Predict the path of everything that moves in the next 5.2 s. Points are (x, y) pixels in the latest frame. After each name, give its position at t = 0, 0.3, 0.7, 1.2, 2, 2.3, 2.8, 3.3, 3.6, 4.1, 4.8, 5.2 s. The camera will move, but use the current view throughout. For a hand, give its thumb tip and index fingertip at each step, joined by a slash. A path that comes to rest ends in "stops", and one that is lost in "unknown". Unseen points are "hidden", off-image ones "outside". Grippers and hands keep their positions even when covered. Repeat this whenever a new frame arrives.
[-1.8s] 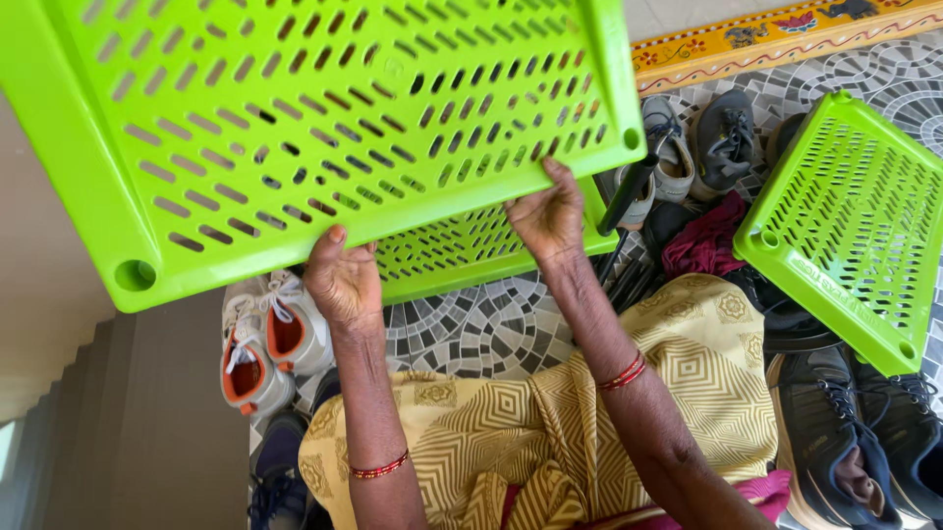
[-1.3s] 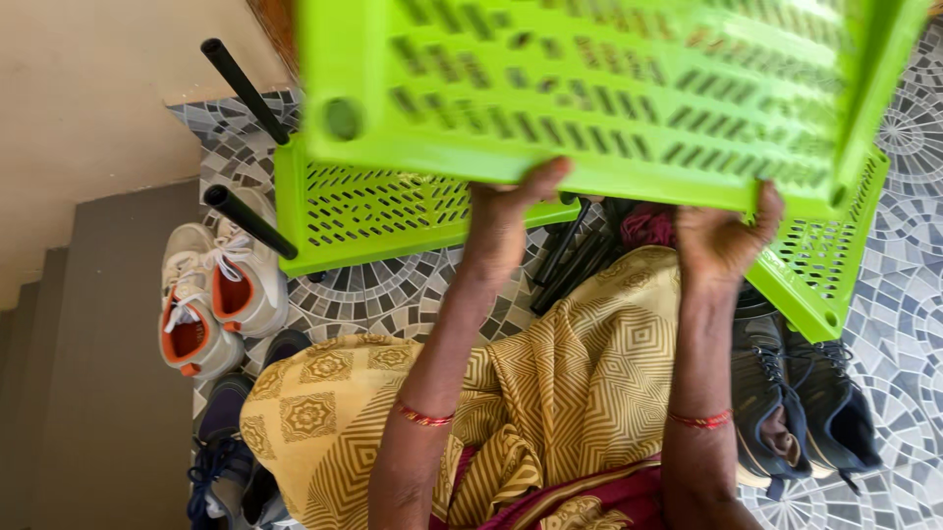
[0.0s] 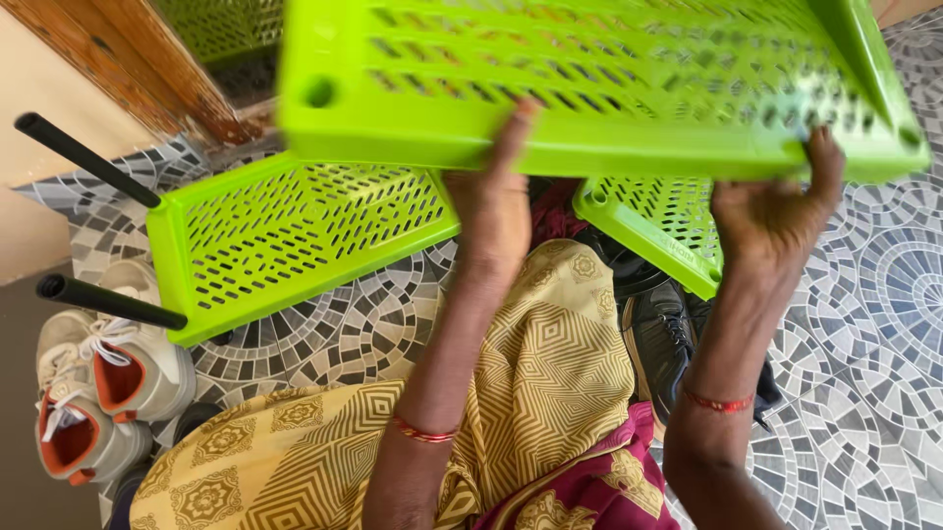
green perforated plastic shelf tray: (597, 59) (272, 50) (340, 77) (322, 101) (309, 154) (271, 161) (283, 156) (310, 164) (294, 163) (286, 168) (281, 172) (278, 174)
black plastic rack pole: hidden (559, 27) (562, 78) (565, 111) (436, 209) (427, 249) (438, 246) (452, 229) (438, 232) (433, 232) (432, 239) (424, 252)
left hand: (524, 123)/(509, 91) (31, 114)/(60, 81) outside/(14, 204) (69, 189)/(87, 179) (280, 285)/(183, 257) (325, 172)/(285, 122) (396, 175)/(328, 132) (411, 165)/(345, 130) (397, 167)/(331, 145) (390, 170)/(322, 139) (386, 174)/(319, 144) (378, 189)/(317, 149)
right hand: (816, 137)/(817, 119) outside (512, 10)/outside (529, 43)/(530, 41) (398, 186)/(432, 186) (384, 202)/(396, 207) (410, 186)/(423, 203) (405, 183)/(427, 203) (438, 160)/(398, 193) (411, 180)/(412, 200) (399, 180)/(407, 205) (387, 206)/(409, 218)

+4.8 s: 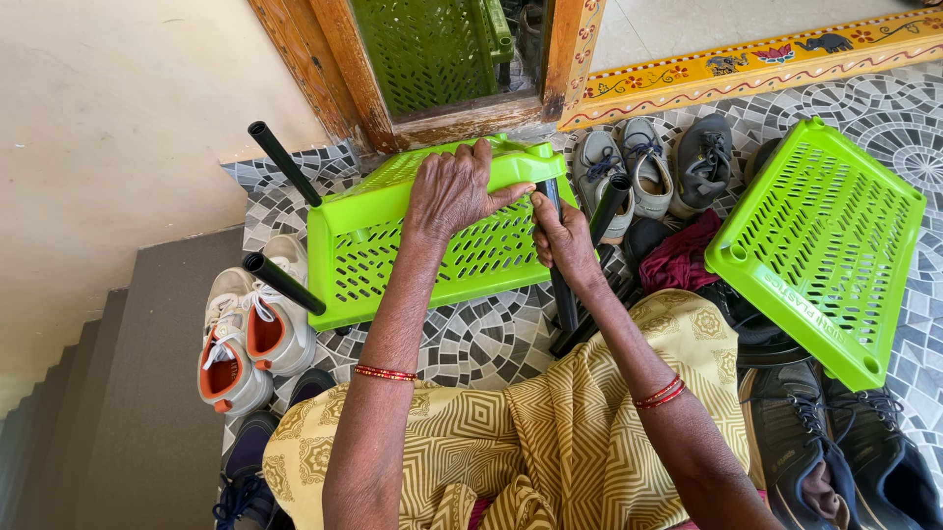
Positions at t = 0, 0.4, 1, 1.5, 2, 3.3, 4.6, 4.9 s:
green perforated plastic shelf tray: (439, 178) (438, 180) (425, 179) (418, 174) (411, 172) (437, 175) (432, 160) (432, 159)
black plastic rack pole: (558, 258) (547, 269) (539, 265) (531, 269) (523, 264) (552, 263) (547, 243) (548, 245)
left hand: (529, 191)/(474, 158) (522, 204)/(475, 162) (489, 206)/(431, 175) (482, 205)/(423, 179) (487, 194)/(442, 154) (513, 194)/(469, 160) (517, 173)/(457, 157) (522, 143)/(457, 151)
right hand: (539, 199)/(539, 223) (522, 221)/(538, 235) (499, 219)/(519, 239) (507, 225)/(522, 248) (497, 219)/(512, 234) (518, 208)/(530, 229) (559, 165)/(522, 192) (540, 168)/(529, 201)

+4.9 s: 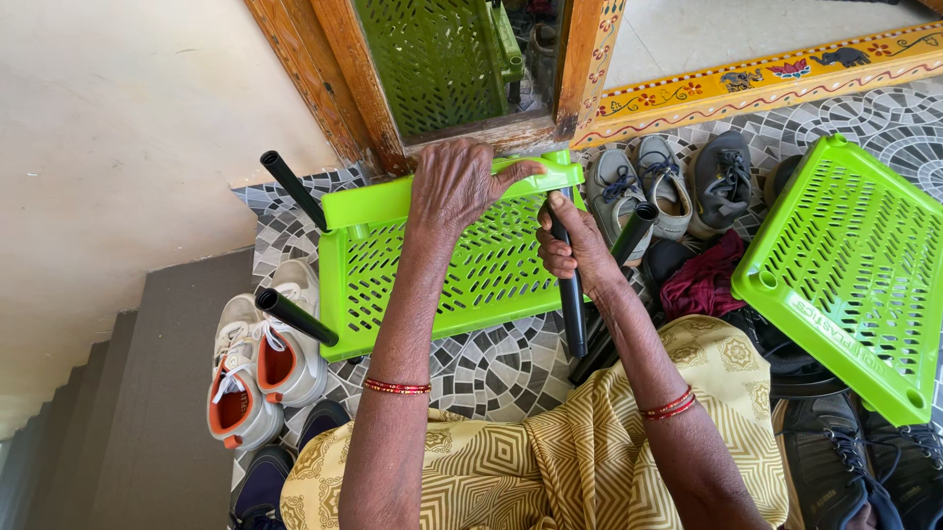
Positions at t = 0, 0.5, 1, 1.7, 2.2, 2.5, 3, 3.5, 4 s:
green perforated plastic shelf tray: (449, 185) (460, 184) (438, 189) (440, 175) (448, 174) (436, 186) (415, 201) (408, 203) (408, 205)
black plastic rack pole: (567, 272) (577, 265) (560, 268) (560, 263) (569, 250) (554, 270) (540, 277) (535, 280) (533, 281)
left hand: (542, 171)/(474, 177) (555, 165)/(487, 177) (490, 125)/(455, 165) (497, 111)/(488, 139) (505, 111)/(494, 130) (490, 128)/(479, 146) (464, 137)/(459, 162) (449, 138)/(445, 164) (452, 139)/(447, 170)
right hand: (560, 194)/(548, 227) (571, 195)/(550, 216) (527, 214)/(544, 243) (534, 184)/(538, 200) (535, 179)/(546, 188) (554, 193)/(534, 225) (507, 214)/(519, 230) (511, 207)/(509, 235) (521, 198)/(498, 229)

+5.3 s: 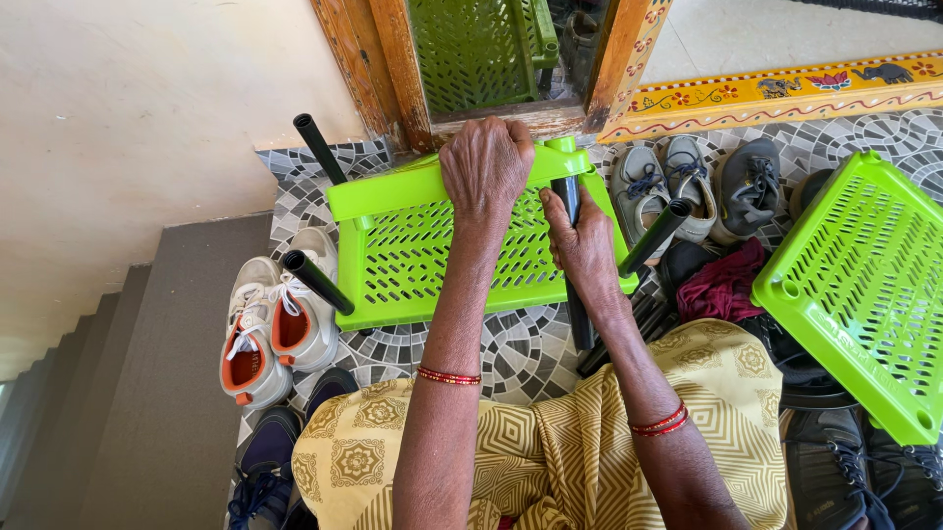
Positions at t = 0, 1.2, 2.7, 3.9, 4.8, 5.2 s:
green perforated plastic shelf tray: (457, 178) (488, 175) (471, 182) (470, 180) (499, 209) (472, 179)
black plastic rack pole: (575, 265) (602, 271) (593, 269) (594, 265) (600, 316) hidden
left hand: (508, 118)/(498, 147) (590, 177)/(531, 157) (573, 174)/(500, 165) (571, 163)/(502, 155) (585, 264)/(531, 207) (581, 276)/(559, 281)
right hand: (546, 197)/(554, 210) (584, 216)/(580, 235) (565, 201)/(570, 218) (562, 193)/(572, 215) (611, 203)/(594, 198) (628, 226)/(613, 220)

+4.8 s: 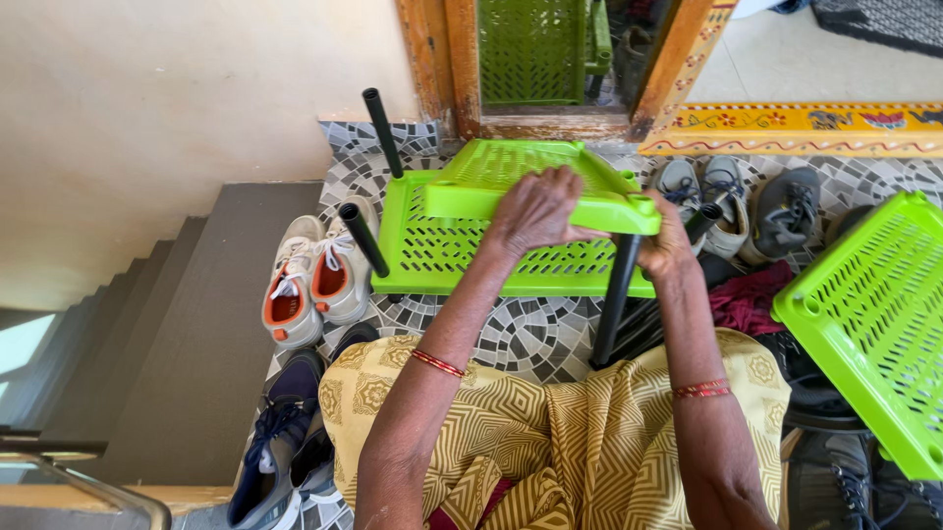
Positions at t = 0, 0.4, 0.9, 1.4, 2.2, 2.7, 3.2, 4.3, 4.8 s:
green perforated plastic shelf tray: (533, 188) (513, 157) (471, 115) (514, 89) (432, 82) (453, 107) (475, 158) (488, 151) (496, 143)
black plastic rack pole: (614, 299) hidden hidden hidden (554, 245) (533, 267) (502, 275) (490, 284) (488, 280)
left hand: (607, 242)/(563, 187) (602, 248)/(581, 249) (569, 268)/(539, 260) (557, 284)/(523, 233) (483, 197)/(457, 162) (478, 132)/(458, 124) (468, 111)/(449, 129) (451, 113)/(426, 105) (465, 111)/(442, 103)
right hand: (637, 194)/(621, 190) (650, 218)/(636, 212) (607, 224)/(598, 205) (588, 245)/(586, 196) (466, 260)/(481, 225) (451, 266)/(476, 223) (486, 277)/(505, 276) (487, 268)/(483, 298) (474, 278)/(482, 293)

